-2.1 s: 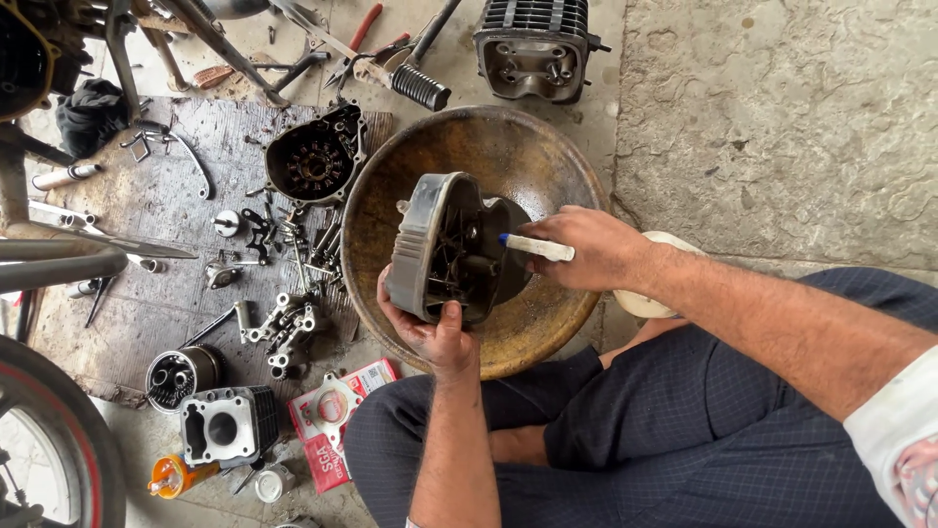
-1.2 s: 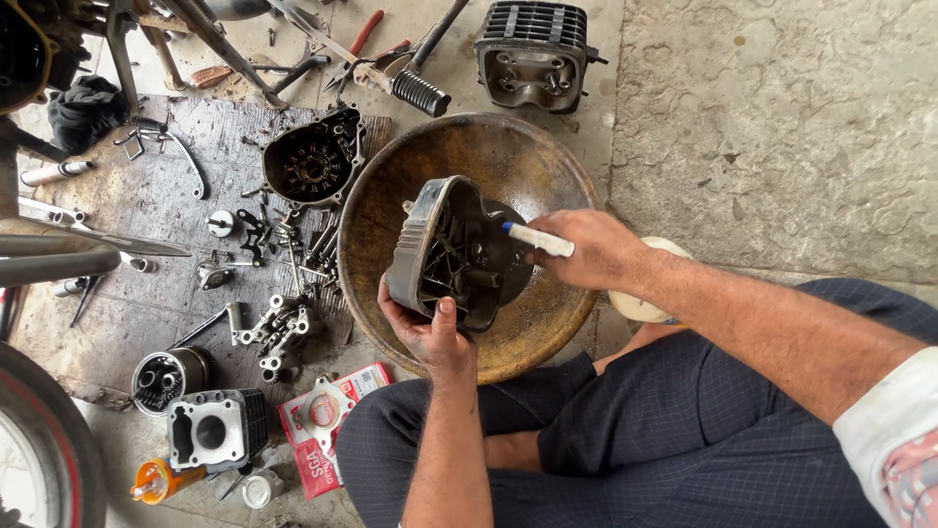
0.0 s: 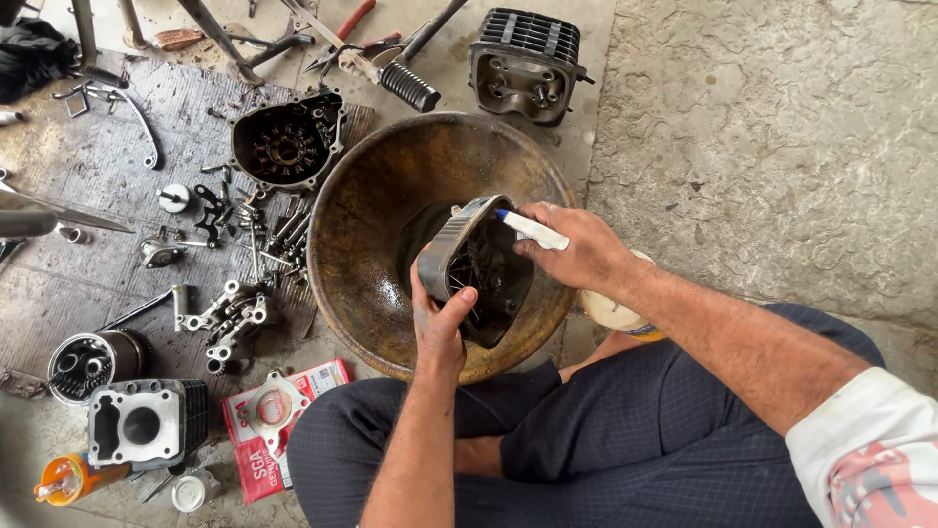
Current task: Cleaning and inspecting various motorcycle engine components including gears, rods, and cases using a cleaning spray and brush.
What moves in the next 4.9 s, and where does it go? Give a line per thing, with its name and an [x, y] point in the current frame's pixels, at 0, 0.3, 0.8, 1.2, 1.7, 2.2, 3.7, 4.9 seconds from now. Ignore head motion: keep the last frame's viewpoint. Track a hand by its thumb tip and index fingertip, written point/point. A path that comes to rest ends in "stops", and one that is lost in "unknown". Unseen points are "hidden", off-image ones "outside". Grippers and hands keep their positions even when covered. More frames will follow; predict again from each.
grey metal cylinder head cover: [475, 268] [471, 266] [468, 261] [467, 257] [448, 248] [428, 252] [460, 249] [464, 246]
spray bottle with white and blue trigger head: [610, 301] [611, 304] [610, 310] [617, 312] [617, 312] [622, 309] [623, 287] [626, 283]
left hand: [473, 292]/[436, 242] [460, 291]/[436, 241] [458, 296]/[435, 240] [458, 302]/[426, 237] [457, 304]/[401, 232] [450, 306]/[396, 242] [459, 310]/[431, 235] [449, 302]/[435, 243]
right hand: [517, 252]/[515, 214] [515, 260]/[520, 216] [512, 285]/[508, 244] [512, 299]/[507, 269] [518, 287]/[505, 253] [519, 297]/[504, 259] [501, 321]/[494, 291] [500, 321]/[489, 281]

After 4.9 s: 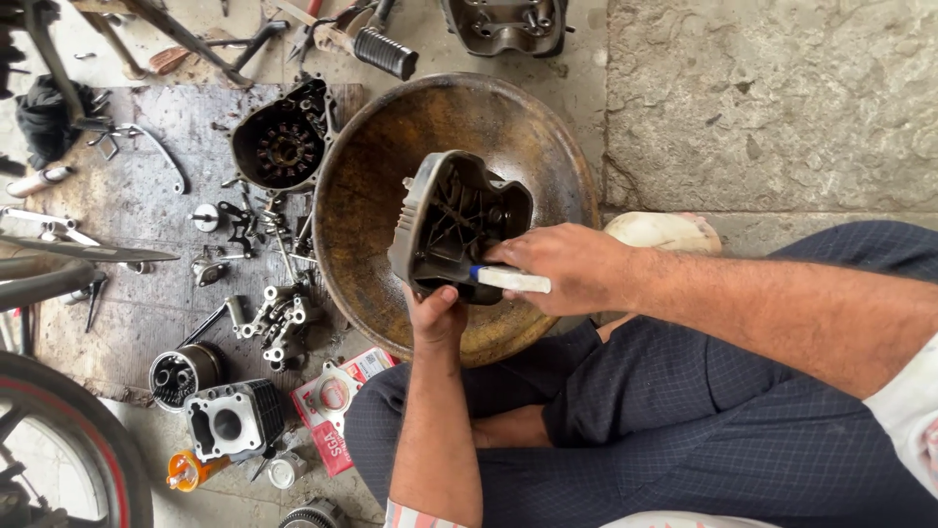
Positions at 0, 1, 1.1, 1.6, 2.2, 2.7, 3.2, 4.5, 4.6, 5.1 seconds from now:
grey metal cylinder head cover: [459, 227] [435, 232] [433, 238] [442, 250] [471, 251] [477, 249] [470, 247] [391, 236] [414, 233] [439, 219]
spray bottle with white and blue trigger head: [642, 235] [622, 262] [621, 264] [603, 283] [619, 254] [620, 252] [620, 253] [635, 102] [651, 85] [683, 66]
left hand: [453, 292]/[431, 229] [424, 289]/[420, 228] [421, 293]/[415, 231] [430, 291]/[416, 227] [464, 288]/[436, 219] [457, 270]/[440, 220] [459, 267]/[436, 216] [429, 259]/[362, 238] [466, 256]/[372, 227] [505, 251]/[407, 214]
right hand: [509, 301]/[492, 259] [514, 291]/[493, 256] [513, 283]/[498, 250] [510, 265]/[493, 215] [521, 213]/[534, 200] [523, 211]/[536, 195] [519, 218]/[531, 203] [616, 48]/[620, 13] [640, 17]/outside [795, 47]/outside

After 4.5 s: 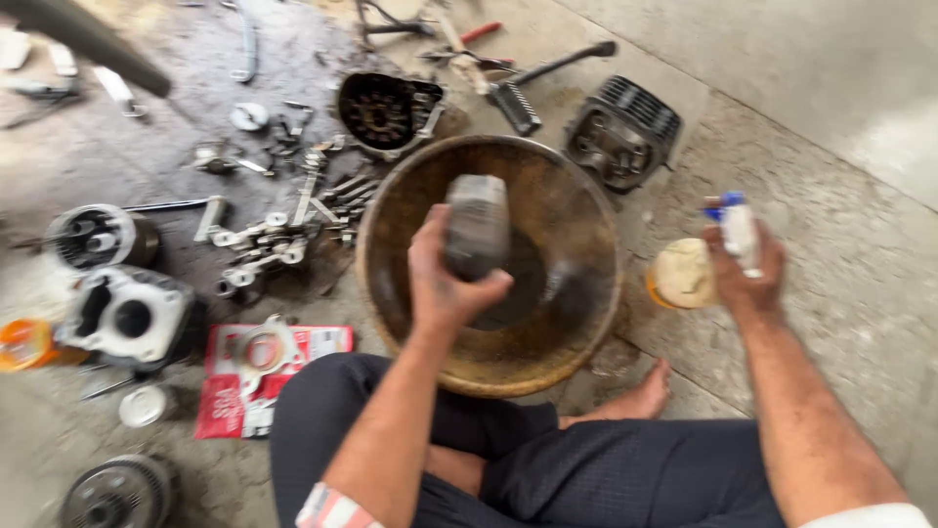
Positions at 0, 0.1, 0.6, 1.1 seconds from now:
grey metal cylinder head cover: [476, 230] [495, 242] [518, 245] [518, 251]
left hand: [496, 270]/[445, 214] [513, 289]/[472, 212] [538, 306]/[510, 224] [542, 306]/[514, 230]
right hand: [711, 227]/[720, 209] [733, 221]/[744, 204] [764, 304]/[809, 291] [696, 295]/[707, 230]

